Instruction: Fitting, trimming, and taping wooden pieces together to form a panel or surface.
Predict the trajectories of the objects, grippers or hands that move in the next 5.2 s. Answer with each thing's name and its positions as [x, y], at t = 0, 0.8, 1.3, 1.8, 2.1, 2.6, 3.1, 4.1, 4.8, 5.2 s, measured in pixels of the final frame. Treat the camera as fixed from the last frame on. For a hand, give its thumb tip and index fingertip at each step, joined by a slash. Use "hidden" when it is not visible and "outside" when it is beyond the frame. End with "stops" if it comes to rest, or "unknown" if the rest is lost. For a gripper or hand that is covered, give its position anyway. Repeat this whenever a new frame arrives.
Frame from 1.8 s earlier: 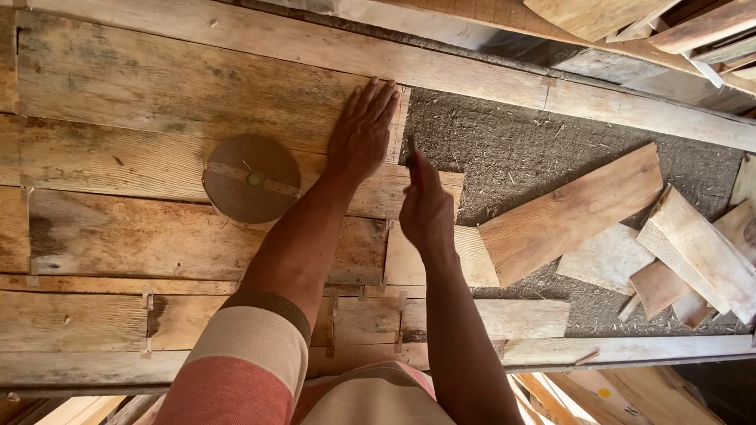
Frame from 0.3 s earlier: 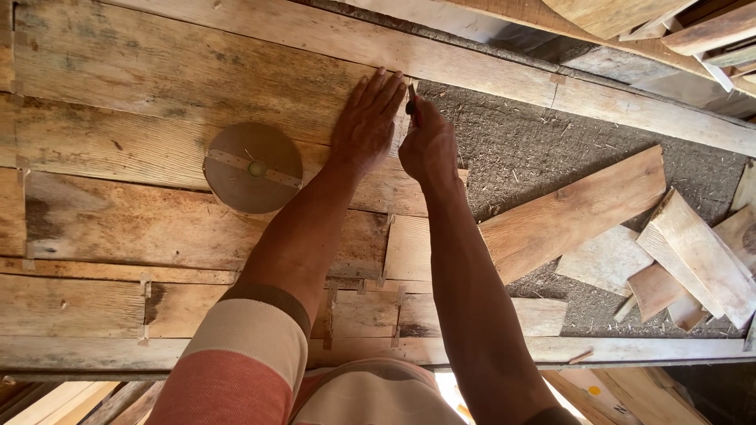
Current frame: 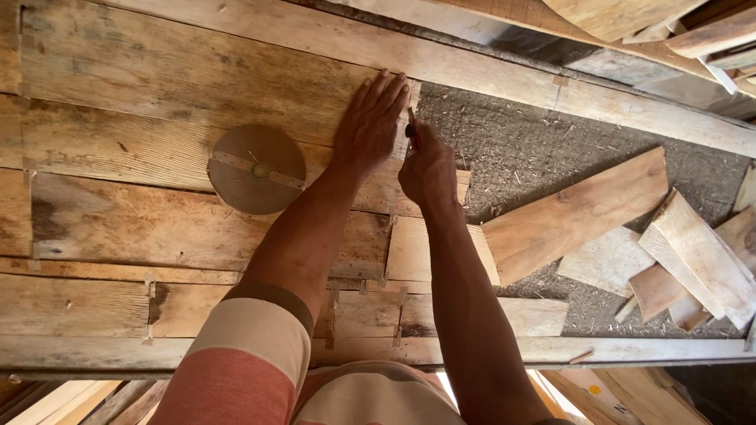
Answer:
red utility knife: [412, 132] [406, 183] [406, 186] [406, 190] [408, 190] [403, 189] [404, 185] [414, 110] [408, 121] [400, 171]
right hand: [419, 148]/[410, 128] [411, 207]/[411, 173] [411, 210]/[410, 181] [412, 213]/[412, 184] [413, 209]/[417, 182] [407, 211]/[413, 181] [409, 208]/[410, 176] [419, 125]/[418, 96] [414, 137]/[408, 119] [406, 191]/[402, 163]

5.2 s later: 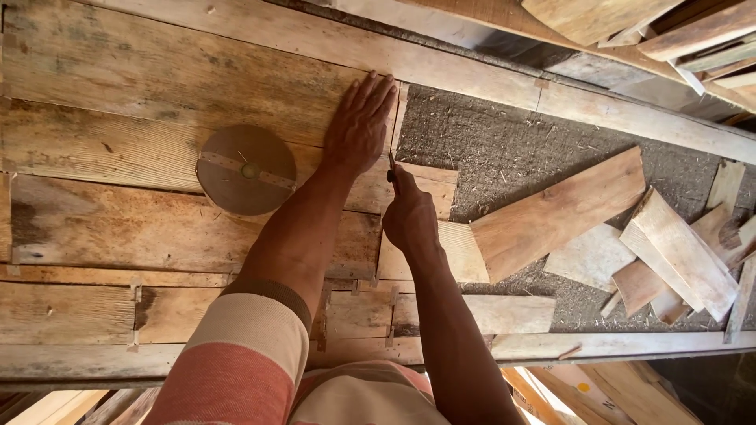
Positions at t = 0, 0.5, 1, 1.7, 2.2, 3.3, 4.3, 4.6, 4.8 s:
red utility knife: [393, 176] [412, 177] [388, 223] [395, 218] stops
thin wood offcut strip: [399, 118] [399, 118] [399, 118] [399, 122] [396, 107] [399, 136] [443, 147] [521, 261] [529, 347]
left hand: [385, 118]/[394, 83] [382, 114]/[391, 81] [381, 115]/[391, 80] [381, 112]/[384, 77] [379, 116]/[384, 76] [382, 115]/[386, 76] [387, 117]/[388, 83] [392, 120]/[387, 82] [399, 125]/[387, 80]
right hand: [400, 196]/[395, 169] [415, 195]/[418, 163] [397, 232]/[400, 224] [425, 132]/[416, 93] [396, 103]/[398, 81] [403, 117]/[397, 109] [441, 154]/[446, 157] [511, 269]/[523, 268] [528, 359]/[534, 360]

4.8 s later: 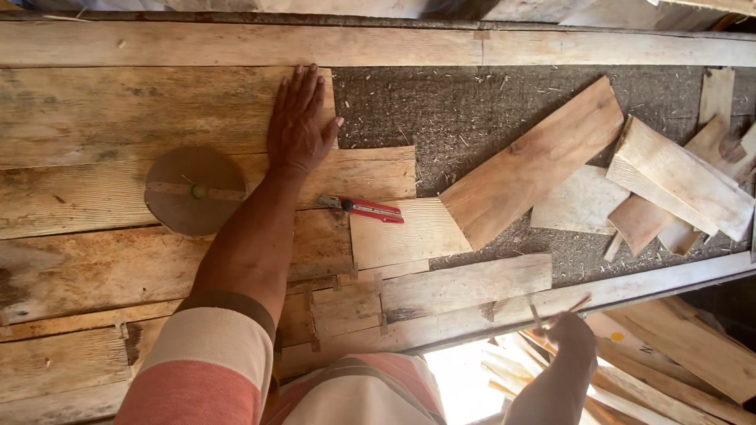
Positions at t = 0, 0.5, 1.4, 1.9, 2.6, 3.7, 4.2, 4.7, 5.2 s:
long reddish wooden plank: [534, 163] [533, 165] [449, 98] [441, 91] [442, 96] [444, 92] stops
left hand: [342, 114]/[321, 70] [339, 117]/[313, 70] [318, 104]/[313, 67] [322, 103]/[320, 69] [332, 113]/[323, 72] [336, 108]/[327, 68] [337, 110]/[327, 68] [334, 108]/[329, 67] [337, 117]/[330, 72]
right hand: [538, 331]/[547, 332] [521, 215]/[518, 215] [412, 139]/[412, 134] [405, 133]/[402, 138] [407, 137]/[403, 143] [430, 91]/[460, 62] [433, 90]/[462, 59] [432, 87]/[462, 60] [429, 85]/[462, 58]

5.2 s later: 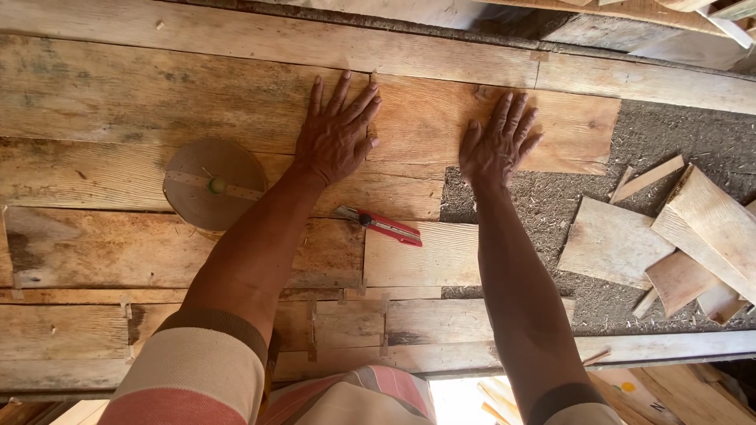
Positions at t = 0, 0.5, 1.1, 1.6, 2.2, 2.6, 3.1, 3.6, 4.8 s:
yellow cup with sponge: hidden [250, 391] [250, 391] [250, 391] [250, 391] [237, 398] [238, 399] [422, 143] [449, 131]
brown paper tape roll: [215, 184] [215, 184] [215, 184] [194, 189] [185, 188] stops
left hand: [378, 139]/[378, 95] [371, 128]/[378, 91] [363, 126]/[370, 90] [202, 182]/[133, 137] [242, 406]/[125, 403] [274, 395]/[187, 404] [271, 391]/outside [456, 164]/[378, 95] [464, 186]/[397, 132]
right hand: [475, 116]/[513, 93] [474, 115]/[510, 89] [467, 113]/[505, 85] [460, 112]/[495, 83] [457, 113]/[491, 84] [456, 111]/[491, 82] [455, 112]/[489, 83] [461, 113]/[489, 80] [460, 107]/[490, 77]

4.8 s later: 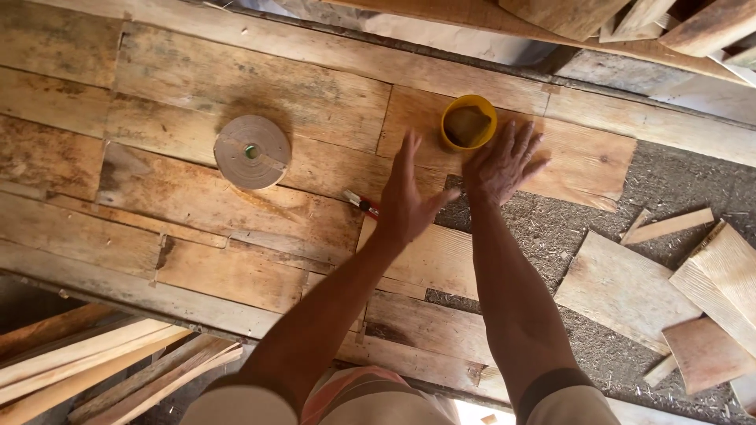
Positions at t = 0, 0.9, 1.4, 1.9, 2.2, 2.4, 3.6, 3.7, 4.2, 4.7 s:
red utility knife: [367, 207] [367, 207] [352, 229] [352, 237] [292, 235] [246, 237] [222, 244] [222, 245] [217, 245] [207, 248]
left hand: [458, 189]/[406, 130] [246, 360]/[232, 349] [242, 216]/[230, 214] [236, 213]/[217, 209] [226, 221]/[226, 215] [230, 233]/[228, 212] [232, 249]/[235, 219] [231, 250]/[236, 219] [223, 251]/[231, 222] [230, 250]/[240, 223]
right hand: [484, 138]/[516, 118] [481, 162]/[481, 154] [359, 243]/[365, 227] [362, 253]/[371, 244] [307, 246]/[315, 239] [268, 239]/[271, 237] [256, 235]/[257, 236] [257, 234]/[259, 237] [260, 240]/[257, 235] [255, 248]/[254, 241]

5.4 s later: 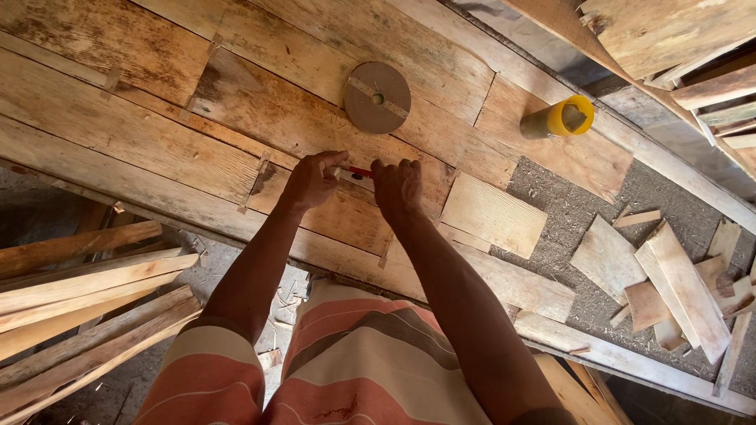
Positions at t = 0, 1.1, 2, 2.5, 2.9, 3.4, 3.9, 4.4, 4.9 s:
red utility knife: [359, 172] [390, 179] stops
short piece of brown tape: [335, 179] [369, 192] [396, 206] [431, 212] [472, 194] [532, 165] [567, 107] [552, 103] [562, 117]
left hand: [338, 182]/[344, 154] [365, 183]/[365, 177] [386, 185]/[387, 184] [449, 198]/[440, 196] [481, 191]/[479, 185] [542, 151]/[536, 153] [572, 96]/[560, 93] [560, 107]/[504, 107] [556, 106]/[504, 94]
right hand: [383, 183]/[379, 172] [377, 191]/[376, 189] [405, 222]/[408, 226] [431, 215]/[422, 216] [470, 199]/[465, 200] [531, 175]/[528, 173] [570, 117]/[584, 119] [566, 112]/[586, 106] [578, 122]/[599, 115]

